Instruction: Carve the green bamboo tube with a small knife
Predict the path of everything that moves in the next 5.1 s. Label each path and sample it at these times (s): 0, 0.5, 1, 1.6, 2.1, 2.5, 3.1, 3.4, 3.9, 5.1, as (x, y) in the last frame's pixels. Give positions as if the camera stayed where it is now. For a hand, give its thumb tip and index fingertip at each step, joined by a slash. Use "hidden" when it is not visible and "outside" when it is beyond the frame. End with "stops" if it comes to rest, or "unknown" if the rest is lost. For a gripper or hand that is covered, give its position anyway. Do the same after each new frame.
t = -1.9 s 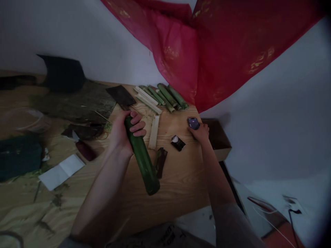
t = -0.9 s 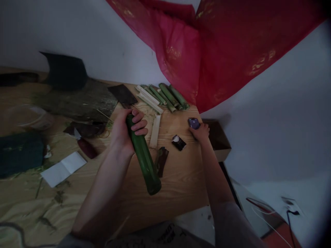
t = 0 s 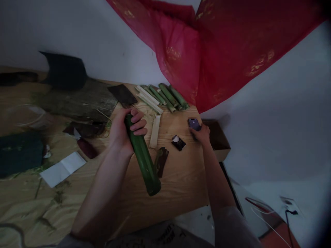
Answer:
green bamboo tube: (143, 155) (143, 154) (144, 156) (147, 161) (149, 170) (155, 183) outside outside (130, 228) (147, 201)
small dark flat knife blade: (162, 162) (162, 162) (163, 161) (174, 172) (166, 180) (167, 201) outside outside outside (155, 179)
left hand: (136, 107)/(130, 115) (136, 107)/(131, 115) (138, 108)/(132, 115) (143, 111)/(137, 118) (149, 116)/(142, 122) (158, 126)/(151, 132) (125, 189)/(116, 197) (133, 208)/(123, 217) (131, 180)/(122, 185) (150, 157)/(144, 161)
right hand: (190, 128)/(201, 124) (166, 176)/(157, 162) (163, 169)/(155, 163) (172, 170)/(172, 163) (164, 169)/(164, 174) (167, 175)/(166, 184) outside outside (144, 244)/(155, 247) (193, 142)/(202, 135)

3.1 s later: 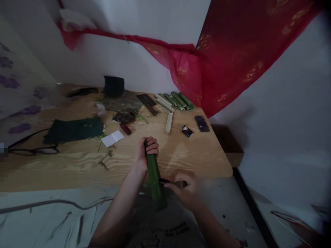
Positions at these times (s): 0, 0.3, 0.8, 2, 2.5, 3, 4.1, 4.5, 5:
green bamboo tube: (154, 174) (163, 192) (154, 167) (164, 155) (164, 156) stops
small dark flat knife blade: (171, 183) (178, 191) (172, 170) (172, 130) (172, 131) stops
left hand: (153, 138)/(148, 142) (157, 149)/(151, 154) (155, 138)/(150, 142) (166, 128)/(162, 133) (166, 127)/(161, 134) stops
right hand: (163, 179)/(171, 185) (169, 183)/(176, 190) (164, 169)/(171, 174) (200, 133)/(207, 128) stops

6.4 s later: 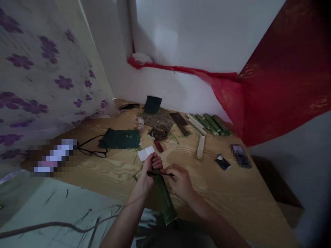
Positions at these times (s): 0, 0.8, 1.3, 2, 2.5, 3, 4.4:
green bamboo tube: (162, 193) (163, 187) (169, 189) (172, 189) (177, 185) (186, 179) (182, 176)
small dark flat knife blade: (159, 174) (164, 183) (178, 175) (181, 197) (185, 177) (193, 175) (191, 169)
left hand: (156, 153)/(151, 159) (157, 148)/(153, 154) (164, 149)/(163, 146) (169, 152)/(166, 153) (169, 153)/(166, 155) (182, 168)/(185, 166) (178, 188)/(179, 176)
right hand: (164, 177)/(162, 180) (171, 181)/(166, 184) (176, 177)/(176, 178) (182, 194)/(181, 197) (183, 182)/(182, 171) (185, 180)/(190, 168) (189, 170)/(186, 163)

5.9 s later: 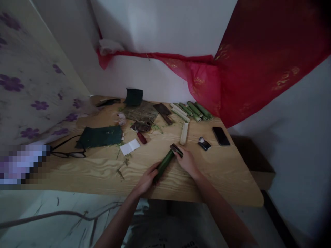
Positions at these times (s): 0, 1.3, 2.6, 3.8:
green bamboo tube: (165, 164) (166, 158) (165, 157) (163, 157)
small dark flat knife blade: (176, 151) (170, 158) (172, 144) (165, 154)
right hand: (175, 152)/(175, 146) (170, 158)/(168, 157) (173, 144)/(170, 145) (170, 158)/(164, 153)

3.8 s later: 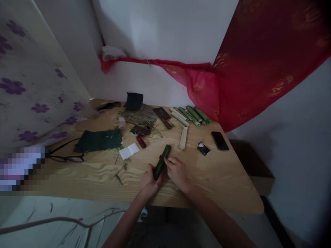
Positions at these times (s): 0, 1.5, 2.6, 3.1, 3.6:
green bamboo tube: (162, 162) (162, 162) (162, 161) (163, 161) (156, 169)
small dark flat knife blade: (164, 159) (165, 157) (157, 170) (168, 164) (162, 168)
left hand: (160, 174)/(156, 171) (159, 174)/(155, 170) (159, 175)/(154, 172) (159, 169)/(156, 165) (140, 143)/(148, 152)
right hand: (170, 163)/(163, 158) (168, 157)/(164, 156) (163, 167)/(158, 166) (166, 164)/(163, 163) (164, 168)/(159, 166)

